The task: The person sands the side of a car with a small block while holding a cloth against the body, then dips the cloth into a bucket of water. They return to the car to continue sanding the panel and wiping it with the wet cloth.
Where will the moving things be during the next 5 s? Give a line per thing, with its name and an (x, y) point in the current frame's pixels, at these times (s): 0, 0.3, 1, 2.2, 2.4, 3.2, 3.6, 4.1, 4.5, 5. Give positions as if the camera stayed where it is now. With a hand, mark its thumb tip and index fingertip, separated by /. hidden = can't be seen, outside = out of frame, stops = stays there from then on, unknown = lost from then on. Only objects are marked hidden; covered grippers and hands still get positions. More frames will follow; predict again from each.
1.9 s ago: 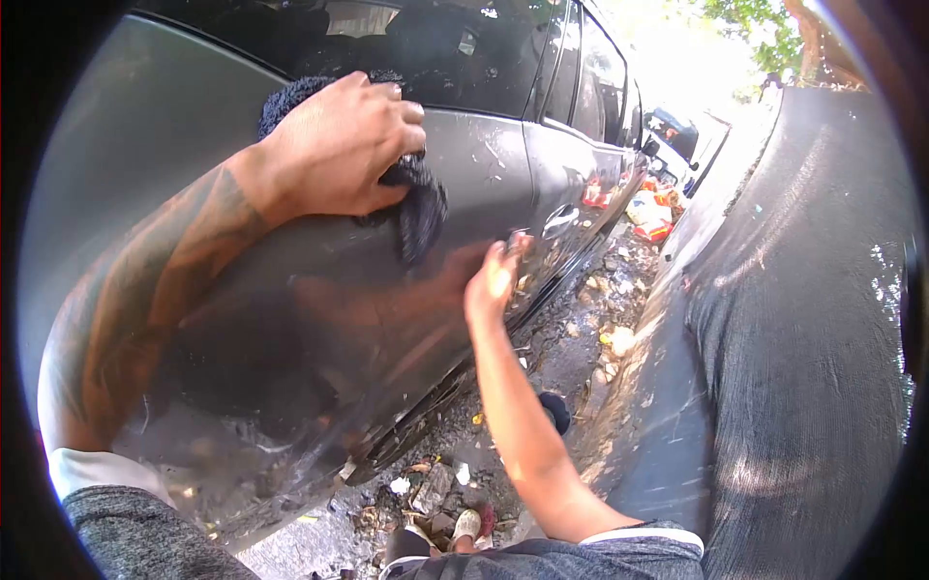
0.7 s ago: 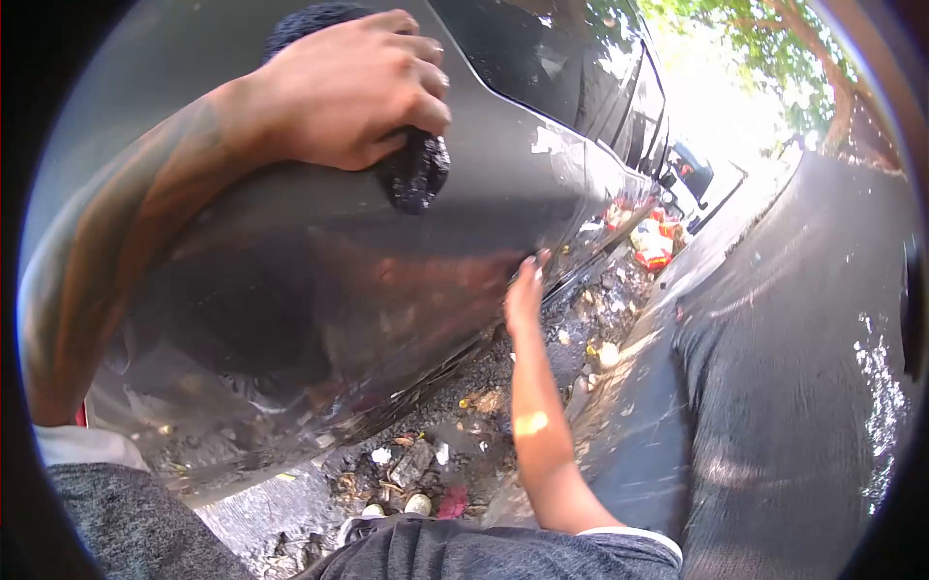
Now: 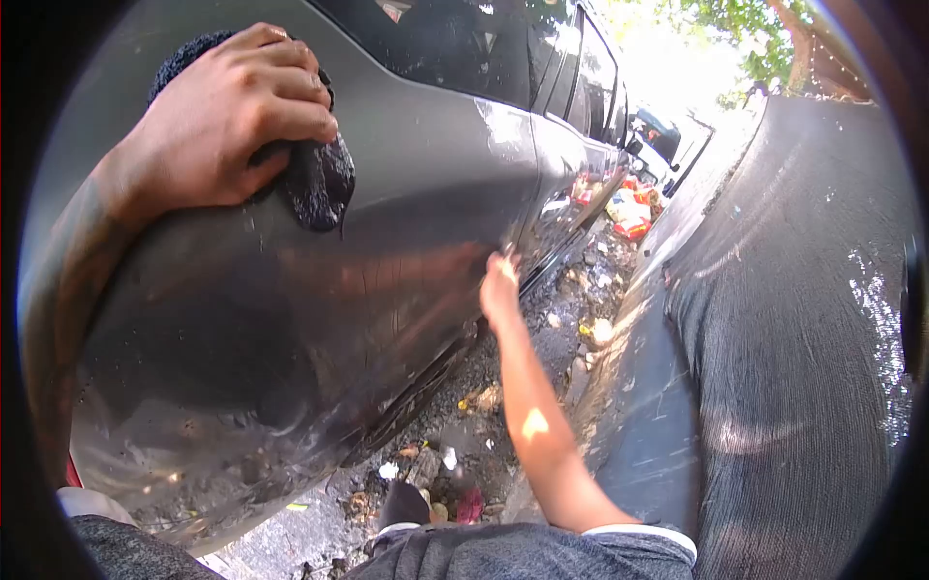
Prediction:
dark blue cloth: (283, 142) (290, 141) (299, 142) (302, 167) (303, 165) (303, 144) stops
small dark sanding block: (507, 255) (504, 259) (508, 250) (509, 261) (524, 246) (503, 261) (489, 287) (484, 298) (494, 292) (474, 312)
left hand: (268, 146)/(315, 120) (267, 140)/(314, 116) (261, 144)/(319, 118) (294, 153)/(314, 139) (304, 149)/(330, 133) (262, 146)/(318, 120) (267, 136)/(324, 115) (270, 139)/(325, 115) (272, 138)/(323, 113) (273, 126)/(321, 108)
right hand: (487, 259)/(502, 245) (489, 265)/(496, 249) (495, 256)/(492, 251) (517, 238)/(509, 229) (523, 241)/(517, 236) (490, 265)/(501, 254) (489, 280)/(488, 269) (483, 284)/(492, 280) (491, 281)/(505, 277) (467, 311)/(484, 291)

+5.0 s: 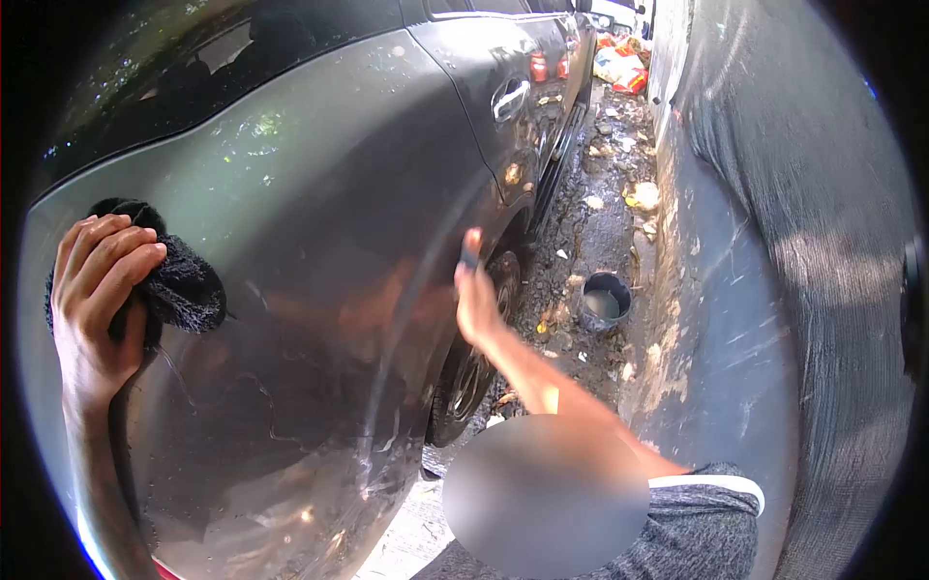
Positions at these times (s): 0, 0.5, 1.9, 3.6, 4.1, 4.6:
small dark sanding block: (469, 258) (488, 251) (449, 288) hidden hidden hidden
right hand: (458, 263)/(471, 230) (478, 251)/(469, 265) (440, 278)/(466, 243) unknown

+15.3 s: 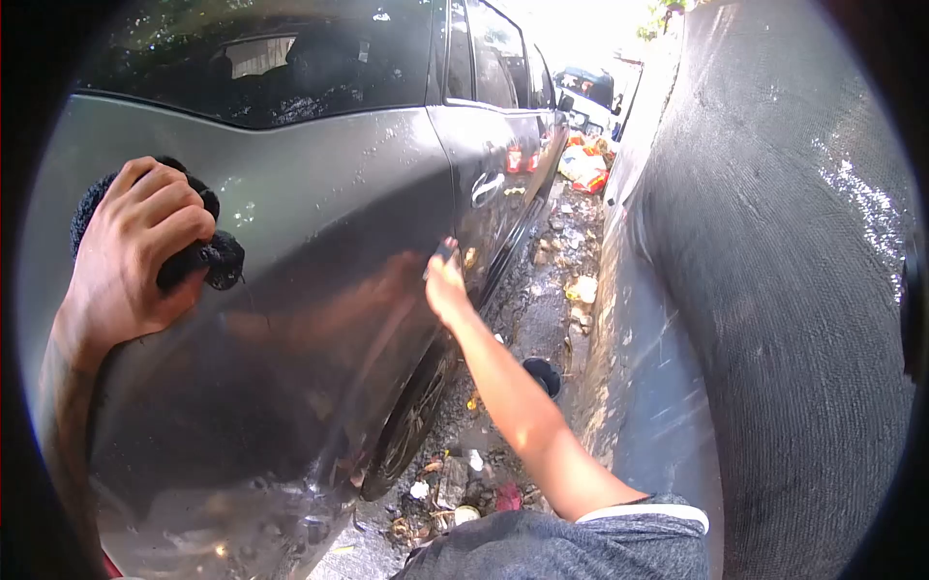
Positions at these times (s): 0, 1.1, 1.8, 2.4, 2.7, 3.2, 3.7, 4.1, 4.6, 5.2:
dark blue cloth: (177, 235) (170, 231) (365, 166) (93, 250) (85, 262) (97, 264) (107, 261) stops
small dark sanding block: (441, 255) (445, 261) (530, 499) (445, 283) (432, 260) (451, 253) (453, 252) (447, 261) (453, 258) (414, 252)
left hand: (176, 269)/(189, 232) (177, 265)/(189, 229) (407, 192)/(410, 184) (149, 293)/(139, 252) (133, 309)/(123, 279) (133, 301)/(125, 276) (135, 305)/(126, 274) (132, 302)/(124, 270) (135, 308)/(125, 277) (136, 311)/(128, 278)
right hand: (425, 259)/(442, 240) (445, 264)/(439, 260) (532, 488)/(528, 492) (435, 277)/(455, 257) (422, 246)/(443, 236) (438, 257)/(449, 228) (441, 259)/(448, 236) (435, 268)/(447, 242) (441, 267)/(451, 235) (398, 254)/(423, 213)

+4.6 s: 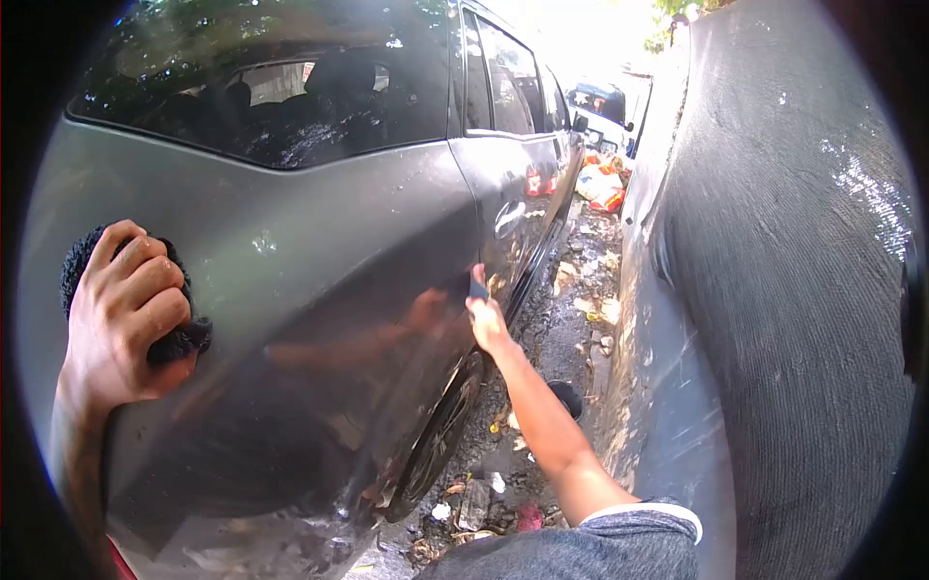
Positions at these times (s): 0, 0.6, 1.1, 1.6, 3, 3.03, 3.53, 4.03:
dark blue cloth: (141, 297) (138, 297) (131, 300) (409, 479) (513, 496) (515, 497) (536, 494) (575, 450)
small dark sanding block: (478, 289) (442, 288) (424, 310) (491, 460) (569, 490) (571, 490) (586, 490) (617, 447)
left hand: (171, 346)/(162, 318) (173, 348)/(165, 319) (180, 338)/(167, 311) (483, 547)/(477, 465) unknown
right hand: (466, 298)/(475, 266) (427, 290)/(449, 249) (419, 306)/(430, 264) (471, 464)/(448, 447) (542, 496)/(535, 480) (544, 496)/(536, 482) (562, 495)/(560, 486) (599, 448)/(598, 421)

